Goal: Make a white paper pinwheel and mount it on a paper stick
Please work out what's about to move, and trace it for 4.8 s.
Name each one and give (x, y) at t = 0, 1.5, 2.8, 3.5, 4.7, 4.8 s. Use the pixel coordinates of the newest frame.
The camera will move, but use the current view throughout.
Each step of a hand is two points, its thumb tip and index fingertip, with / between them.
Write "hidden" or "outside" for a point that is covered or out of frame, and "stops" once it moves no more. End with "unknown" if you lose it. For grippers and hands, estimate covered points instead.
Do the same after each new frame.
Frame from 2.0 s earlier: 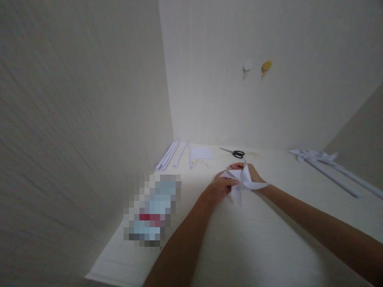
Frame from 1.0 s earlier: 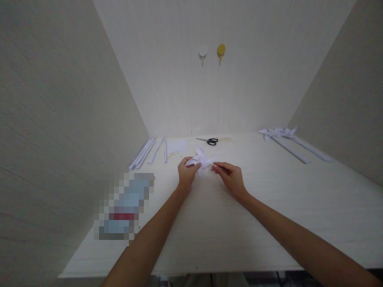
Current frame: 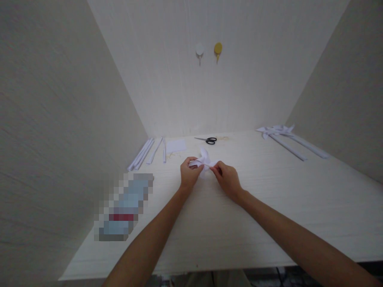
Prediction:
left hand: (204, 165)/(198, 161) (205, 167)/(201, 161) (207, 166)/(208, 164) stops

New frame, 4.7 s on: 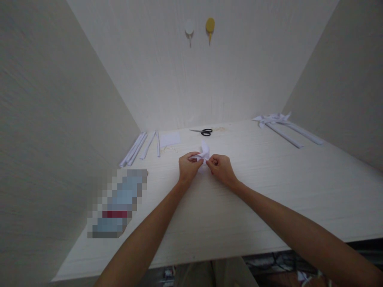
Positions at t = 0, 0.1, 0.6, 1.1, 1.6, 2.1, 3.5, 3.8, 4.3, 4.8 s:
right hand: (208, 161)/(210, 167) (208, 161)/(210, 168) (209, 161)/(211, 166) (207, 161)/(210, 168) (207, 160)/(209, 167) (207, 161)/(210, 167) (209, 156)/(209, 159) stops

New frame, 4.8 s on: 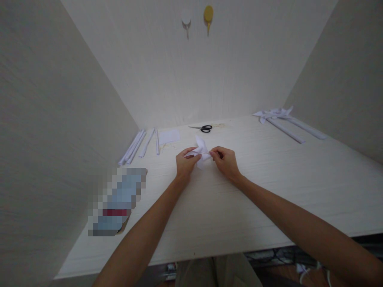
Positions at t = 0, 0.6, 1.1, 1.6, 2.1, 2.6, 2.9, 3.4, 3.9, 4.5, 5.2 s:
wooden toothpick: (208, 152) (208, 154) (208, 153) (205, 156) (206, 154) (206, 156) (205, 155) (203, 156) (201, 156) (203, 157) (206, 154)
right hand: (211, 152)/(210, 158) (211, 153)/(210, 159) (211, 153)/(210, 158) (206, 157)/(209, 162) (209, 155)/(211, 161) (208, 156)/(210, 162) (207, 157)/(210, 162) (206, 160)/(205, 161) (204, 160)/(202, 160) (207, 158)/(210, 164) (208, 156)/(211, 163)

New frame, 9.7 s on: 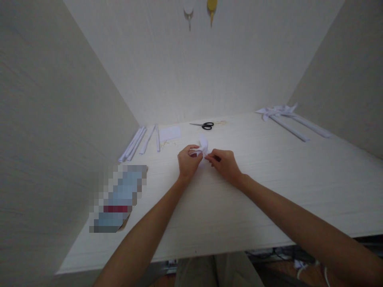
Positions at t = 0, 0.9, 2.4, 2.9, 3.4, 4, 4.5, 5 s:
wooden toothpick: (205, 156) (208, 151) (209, 150) (209, 149) (207, 153) (206, 155) hidden hidden
right hand: (206, 157)/(210, 163) (209, 152)/(213, 158) (212, 149)/(215, 157) (212, 149)/(214, 156) (208, 154)/(212, 159) stops

